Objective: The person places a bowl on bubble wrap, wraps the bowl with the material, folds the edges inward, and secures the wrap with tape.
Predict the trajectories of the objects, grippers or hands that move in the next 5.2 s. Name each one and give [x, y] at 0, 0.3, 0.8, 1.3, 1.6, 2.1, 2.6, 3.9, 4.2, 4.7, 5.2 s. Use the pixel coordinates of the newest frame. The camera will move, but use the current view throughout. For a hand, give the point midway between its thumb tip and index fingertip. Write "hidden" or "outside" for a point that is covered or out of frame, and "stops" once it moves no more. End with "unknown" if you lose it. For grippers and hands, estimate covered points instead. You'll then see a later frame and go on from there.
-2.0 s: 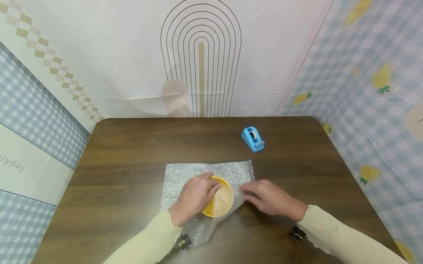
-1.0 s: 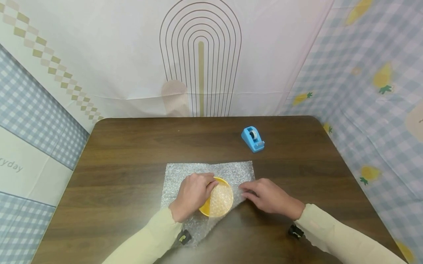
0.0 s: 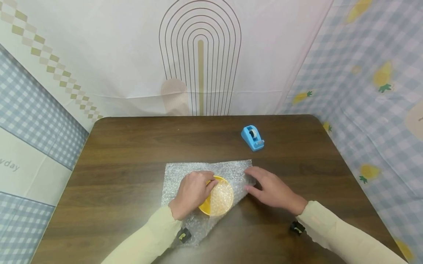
bubble wrap sheet: [204, 197] [204, 197] [204, 197] [203, 196] [203, 196] [204, 197] [201, 202] [197, 202] stops
left hand: [218, 181] [218, 181] [217, 181] [217, 181] [217, 181] [217, 181] [218, 182] [209, 181] [209, 180] [210, 189] [208, 191]
right hand: [245, 180] [247, 174] [251, 170] [246, 178] [245, 175] [244, 172] [235, 180] [229, 196] [227, 197] [226, 198] [224, 202]

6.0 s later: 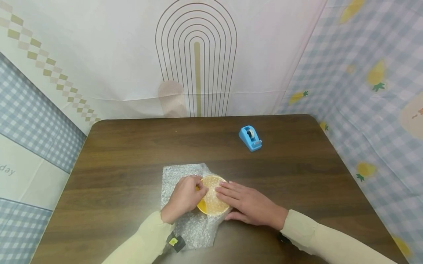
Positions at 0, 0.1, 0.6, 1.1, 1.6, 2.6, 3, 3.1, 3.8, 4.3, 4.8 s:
bubble wrap sheet: [195, 204] [195, 204] [193, 204] [192, 206] [192, 205] [196, 206] [199, 209] [200, 208] [204, 208] [206, 208] [208, 207]
left hand: [206, 192] [206, 192] [205, 181] [177, 160] [170, 159] [197, 171] [208, 181] [209, 183] [215, 189] stops

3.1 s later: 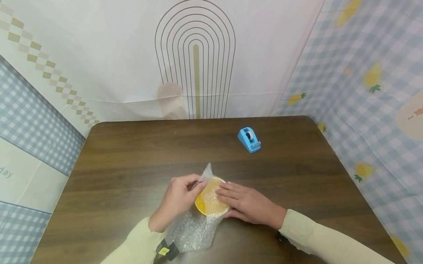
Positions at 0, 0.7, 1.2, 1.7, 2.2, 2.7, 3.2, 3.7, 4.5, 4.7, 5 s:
bubble wrap sheet: [199, 210] [203, 209] [206, 209] [207, 208] [208, 207] [206, 209] [199, 212] [200, 212] [204, 209] [205, 207] [208, 204]
left hand: [208, 184] [214, 190] [217, 190] [217, 191] [217, 186] [216, 185] [193, 192] [181, 212] [188, 211] [192, 209] [195, 204]

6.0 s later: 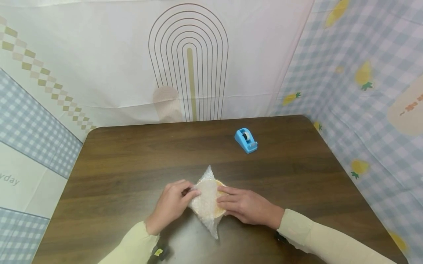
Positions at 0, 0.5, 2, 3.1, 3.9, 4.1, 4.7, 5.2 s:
left hand: [200, 193] [202, 191] [205, 189] [207, 189] [207, 191] [206, 194] [203, 210] [211, 213]

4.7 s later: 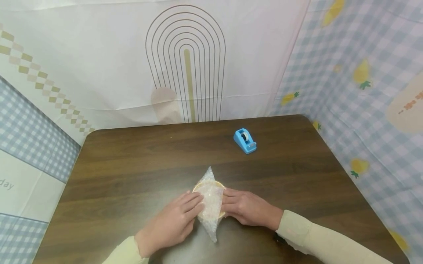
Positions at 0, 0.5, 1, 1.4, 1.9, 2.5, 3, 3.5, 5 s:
left hand: [202, 211] [210, 215] [214, 219] [212, 216] [216, 205] [216, 201] stops

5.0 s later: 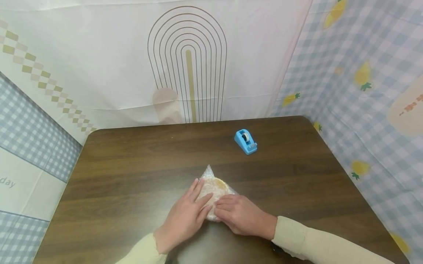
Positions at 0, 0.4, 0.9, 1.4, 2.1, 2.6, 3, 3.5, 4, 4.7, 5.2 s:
left hand: [214, 200] [209, 208] [202, 210] [203, 209] [203, 207] [209, 211] stops
right hand: [216, 217] [218, 217] [219, 216] [218, 216] [219, 215] [218, 215] [218, 214] [222, 205] [231, 187] [245, 160] [252, 147]

